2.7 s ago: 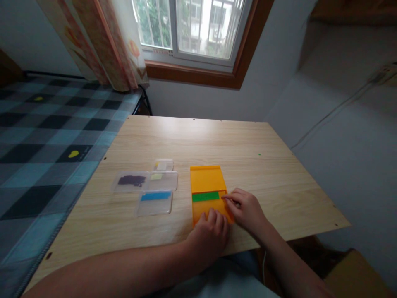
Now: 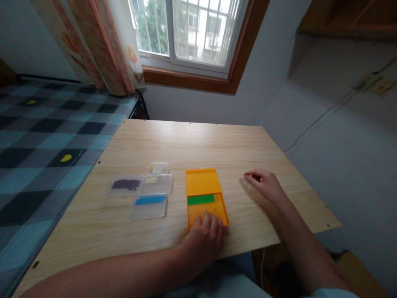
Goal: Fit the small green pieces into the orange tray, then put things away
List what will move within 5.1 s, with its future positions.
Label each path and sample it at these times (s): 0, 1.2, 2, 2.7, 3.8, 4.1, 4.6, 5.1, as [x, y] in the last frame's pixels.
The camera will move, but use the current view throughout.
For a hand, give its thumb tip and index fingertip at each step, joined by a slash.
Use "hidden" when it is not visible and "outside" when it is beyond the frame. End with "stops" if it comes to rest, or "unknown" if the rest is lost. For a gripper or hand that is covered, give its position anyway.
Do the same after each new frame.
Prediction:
small green piece: [244, 175] [231, 187] [216, 201] [215, 197] hidden hidden hidden hidden
right hand: [246, 176]/[244, 177] [233, 186]/[232, 189] [223, 203]/[218, 205] [221, 202]/[217, 203] stops

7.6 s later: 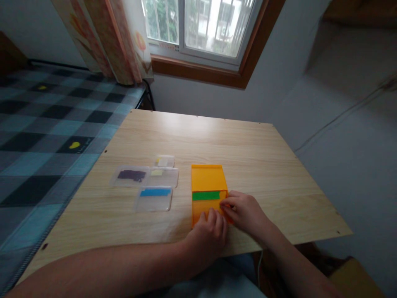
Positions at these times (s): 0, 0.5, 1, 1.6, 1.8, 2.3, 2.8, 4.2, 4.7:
small green piece: [220, 206] [220, 205] [243, 196] [222, 195] [221, 194] [221, 195] hidden hidden hidden
right hand: [224, 207]/[220, 209] [225, 205]/[222, 209] [242, 198]/[241, 202] [225, 198]/[223, 202] [224, 195]/[222, 200] [225, 198]/[222, 200] [224, 196]/[219, 197] [223, 195]/[220, 199] [228, 189]/[224, 188]

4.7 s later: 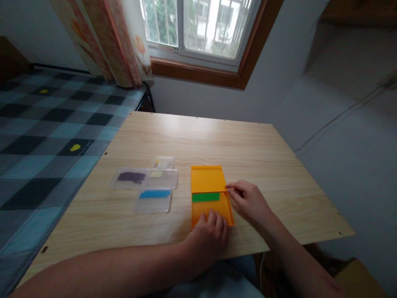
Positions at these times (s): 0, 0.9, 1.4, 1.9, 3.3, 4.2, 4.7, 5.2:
orange plastic case with hinged lid: [210, 192] [209, 191] [212, 205] [214, 212] [217, 207] [251, 180] [269, 163] [276, 155]
left hand: [224, 233]/[221, 220] [217, 228]/[217, 222] [214, 225]/[217, 214] [223, 255]/[232, 243] [203, 222]/[217, 197] [207, 228]/[216, 205] [206, 233]/[214, 212] [206, 234]/[214, 214]
right hand: [228, 189]/[224, 189] [223, 176]/[219, 169] [229, 213]/[223, 207] [230, 217]/[221, 215] [222, 227]/[214, 199] [260, 192]/[253, 180] [275, 174]/[270, 164] [282, 165]/[279, 156]

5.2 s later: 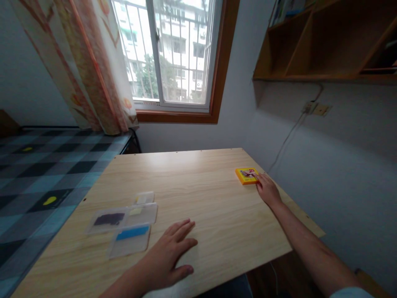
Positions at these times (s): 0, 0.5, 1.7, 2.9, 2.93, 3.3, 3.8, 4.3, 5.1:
clear box of blue pieces: [130, 240] [130, 240] [130, 240] [141, 246] [144, 247] [176, 248] [211, 214] [264, 169] [260, 167]
left hand: [190, 271]/[197, 246] [190, 269]/[198, 246] [191, 262]/[199, 247] [142, 271]/[146, 249] [144, 272]/[148, 249] [170, 278]/[178, 254] [168, 244]/[175, 230] [184, 252]/[198, 242] [184, 250]/[196, 233]
right hand: [258, 183]/[254, 174] [260, 179]/[254, 172] [264, 178]/[264, 168] [189, 252]/[177, 251] [188, 255]/[176, 252] [188, 268]/[180, 241] [218, 223]/[216, 208] [261, 174]/[266, 167] [257, 171]/[268, 162]

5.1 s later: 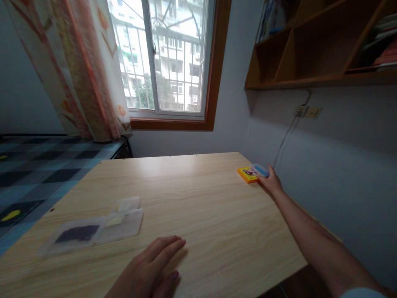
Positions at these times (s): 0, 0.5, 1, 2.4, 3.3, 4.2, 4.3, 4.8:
clear box of purple pieces: [76, 235] [76, 235] [76, 235] [61, 252] [207, 262] [250, 173] stops
left hand: [173, 272]/[188, 247] [173, 269]/[187, 246] [173, 270]/[187, 247] [41, 273]/[70, 234] [202, 289]/[208, 235] [205, 258]/[208, 226] stops
right hand: [257, 175]/[268, 165] [256, 173]/[268, 164] [254, 173]/[266, 164] [235, 215]/[231, 200] [230, 282]/[219, 265] [253, 177]/[252, 173] stops

